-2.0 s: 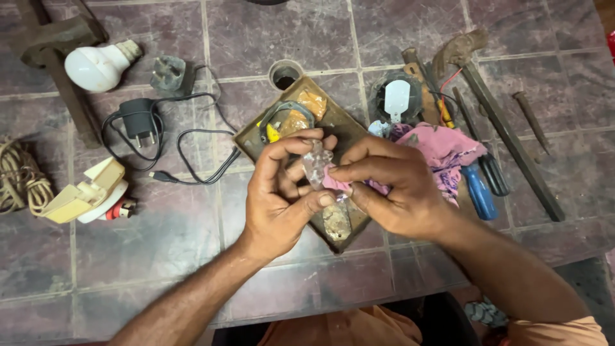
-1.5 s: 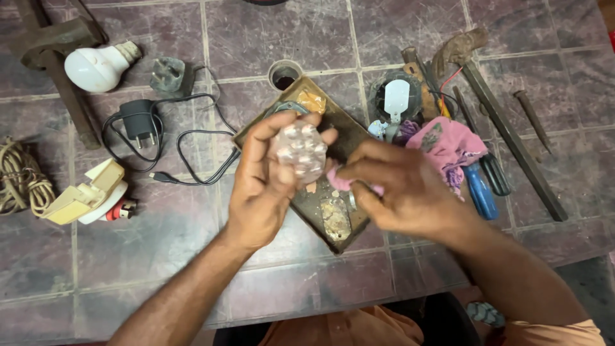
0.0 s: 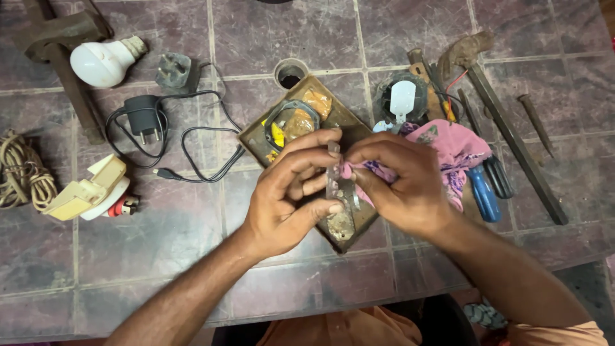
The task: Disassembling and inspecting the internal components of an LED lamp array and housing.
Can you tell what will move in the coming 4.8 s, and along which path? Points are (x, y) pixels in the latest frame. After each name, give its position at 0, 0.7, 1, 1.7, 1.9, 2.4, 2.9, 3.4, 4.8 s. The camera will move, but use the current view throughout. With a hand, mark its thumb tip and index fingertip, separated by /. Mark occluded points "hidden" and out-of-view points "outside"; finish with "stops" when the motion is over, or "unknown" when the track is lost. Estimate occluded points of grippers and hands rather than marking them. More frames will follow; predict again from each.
clear round plastic LED lens plate: (333, 173) (324, 172) (330, 168) (305, 159) (292, 180) (308, 191) (306, 200) (300, 186) (301, 199)
pink floral cloth: (444, 156) (442, 157) (452, 157) (410, 184) (407, 187) (421, 163) (399, 178) (404, 174) (398, 172)
small green-handled screwdriver: hidden hidden hidden (410, 201) (408, 194) hidden hidden hidden (480, 140)
left hand: (336, 208)/(331, 162) (327, 201)/(321, 148) (335, 199)/(328, 147) (290, 165)/(301, 121) (280, 163)/(303, 154) (329, 195)/(324, 181) (316, 172)/(334, 179) (334, 185)/(329, 178) (324, 179)/(329, 193)
right hand: (352, 171)/(353, 162) (347, 177)/(348, 167) (358, 172)/(350, 166) (379, 176)/(375, 174) (385, 175)/(378, 162) (364, 206)/(350, 180) (379, 193)/(369, 171) (381, 187)/(367, 168) (516, 133)/(475, 139)

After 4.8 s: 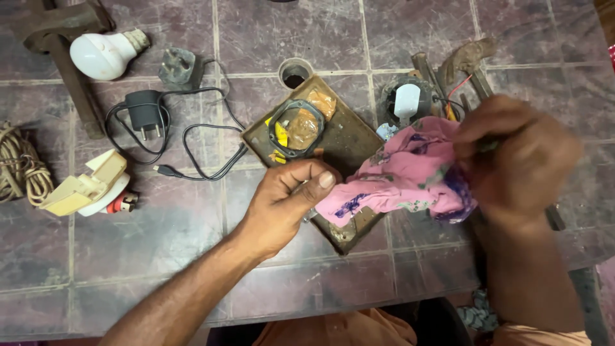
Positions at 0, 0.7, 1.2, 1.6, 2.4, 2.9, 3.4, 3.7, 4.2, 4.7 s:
clear round plastic LED lens plate: (306, 200) (305, 205) (309, 196) (318, 198) (302, 186) (302, 184) (302, 184) (304, 183) (304, 184) (292, 179)
pink floral cloth: (404, 175) (376, 166) (379, 168) (385, 161) (386, 176) (378, 174) (378, 175) (380, 167) (377, 172) (396, 158)
small green-handled screwdriver: (488, 146) (446, 175) (413, 197) (409, 205) (443, 173) hidden hidden hidden hidden hidden
left hand: (329, 180)/(334, 195) (305, 152)/(324, 163) (342, 209)/(346, 185) (342, 207)/(355, 186) (328, 181)/(324, 180) (326, 181)/(324, 179) (327, 180)/(324, 179) (331, 184)/(327, 181) (332, 181)/(326, 159) (318, 170)/(314, 154)
right hand: (526, 140)/(483, 144) (392, 190)/(404, 165) (377, 177)/(378, 163) (367, 187)/(375, 178) (414, 178)/(410, 158) (388, 204)/(398, 186) (390, 202)/(400, 184) (372, 209)/(381, 193) (375, 204)/(386, 184) (368, 192)/(376, 190)

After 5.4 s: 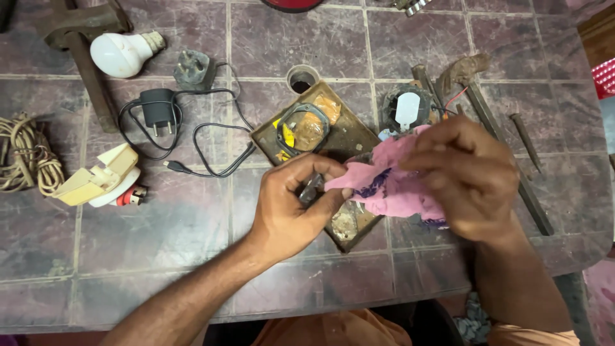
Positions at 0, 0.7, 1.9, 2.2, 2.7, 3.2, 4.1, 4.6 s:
clear round plastic LED lens plate: (310, 189) (316, 197) (314, 202) (314, 208) (311, 190) (320, 200) (298, 181) (302, 180)
pink floral cloth: (394, 180) (400, 163) (396, 162) (417, 156) (423, 156) (403, 174) (431, 152) (427, 159)
small green-handled screwdriver: hidden hidden (391, 192) (408, 196) hidden hidden hidden hidden
left hand: (343, 191)/(340, 177) (358, 209)/(349, 181) (349, 199)/(347, 192) (348, 202)/(351, 191) (344, 186)/(341, 179) (348, 203)/(352, 192) (252, 135)/(315, 152) (268, 141)/(311, 159)
right hand: (425, 169)/(408, 161) (367, 180)/(375, 169) (362, 213)/(380, 174) (366, 205)/(368, 189) (355, 185)/(365, 181) (358, 218)/(377, 155) (377, 194)/(363, 178) (363, 196)/(347, 176)

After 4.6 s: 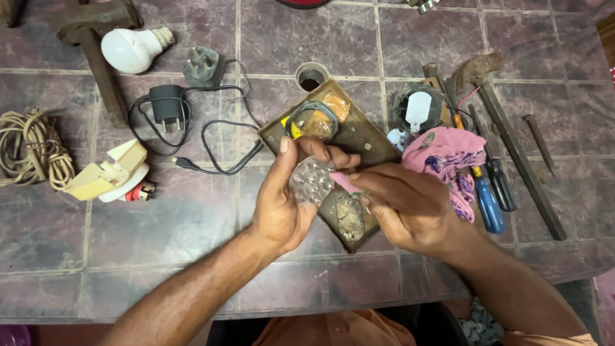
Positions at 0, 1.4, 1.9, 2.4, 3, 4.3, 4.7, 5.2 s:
clear round plastic LED lens plate: (312, 180) (329, 193) (326, 191) (320, 183) (314, 172) (327, 175) (310, 166) (315, 166)
pink floral cloth: (440, 161) (445, 164) (446, 165) (437, 182) (431, 187) (436, 173) stops
left hand: (279, 140)/(321, 158) (304, 166)/(353, 190) (296, 162)/(348, 181) (339, 219)/(349, 184) (305, 183)/(319, 144) (302, 152)/(335, 150) (283, 136)/(311, 142) (289, 140)/(316, 141)
right hand: (373, 197)/(358, 177) (363, 210)/(340, 198) (369, 201)/(345, 186) (348, 217)/(335, 199) (340, 230)/(326, 209) (355, 210)/(341, 195) stops

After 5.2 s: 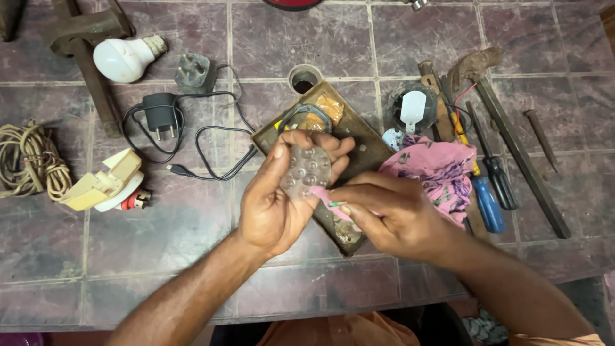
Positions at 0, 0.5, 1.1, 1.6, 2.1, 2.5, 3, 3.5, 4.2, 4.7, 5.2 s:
clear round plastic LED lens plate: (306, 171) (309, 184) (305, 186) (310, 188) (305, 182) (310, 172) (311, 173) (317, 183) (313, 175) (313, 178) (297, 169)
left hand: (278, 146)/(306, 146) (278, 150)/(312, 162) (273, 150)/(320, 172) (282, 153)/(321, 177) (276, 145)/(305, 162) (305, 157)/(327, 135) (291, 160)/(317, 138) (300, 171)/(332, 155) (296, 151)/(318, 143) (298, 159)/(321, 153) (275, 145)/(296, 142)
right hand: (350, 211)/(332, 195) (357, 207)/(340, 195) (352, 211)/(336, 193) (351, 212)/(332, 198) (352, 205)/(341, 182) (344, 201)/(342, 181) (354, 192)/(349, 182) (355, 199)/(352, 188) (351, 190)/(347, 180) (349, 194)/(339, 184) (341, 206)/(334, 198)

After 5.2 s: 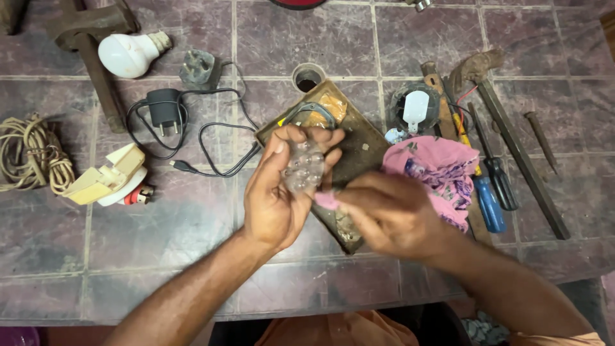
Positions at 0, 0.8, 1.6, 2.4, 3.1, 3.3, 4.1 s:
clear round plastic LED lens plate: (303, 166) (313, 168) (309, 165) (327, 187) (325, 180) (335, 190) (321, 182)
pink floral cloth: (432, 173) (428, 176) (433, 168) (438, 161) (446, 157) (448, 155) (440, 157)
left hand: (281, 142)/(302, 140) (297, 157)/(309, 149) (277, 142)/(306, 133) (311, 158)/(351, 161) (306, 150)/(345, 154) (319, 165)/(353, 165) (296, 155)/(349, 151)
right hand: (344, 204)/(338, 195) (342, 201)/(339, 188) (359, 199)/(347, 189) (360, 190)/(356, 181) (367, 183)/(362, 171) (380, 164)/(373, 155) (373, 184)/(373, 177)

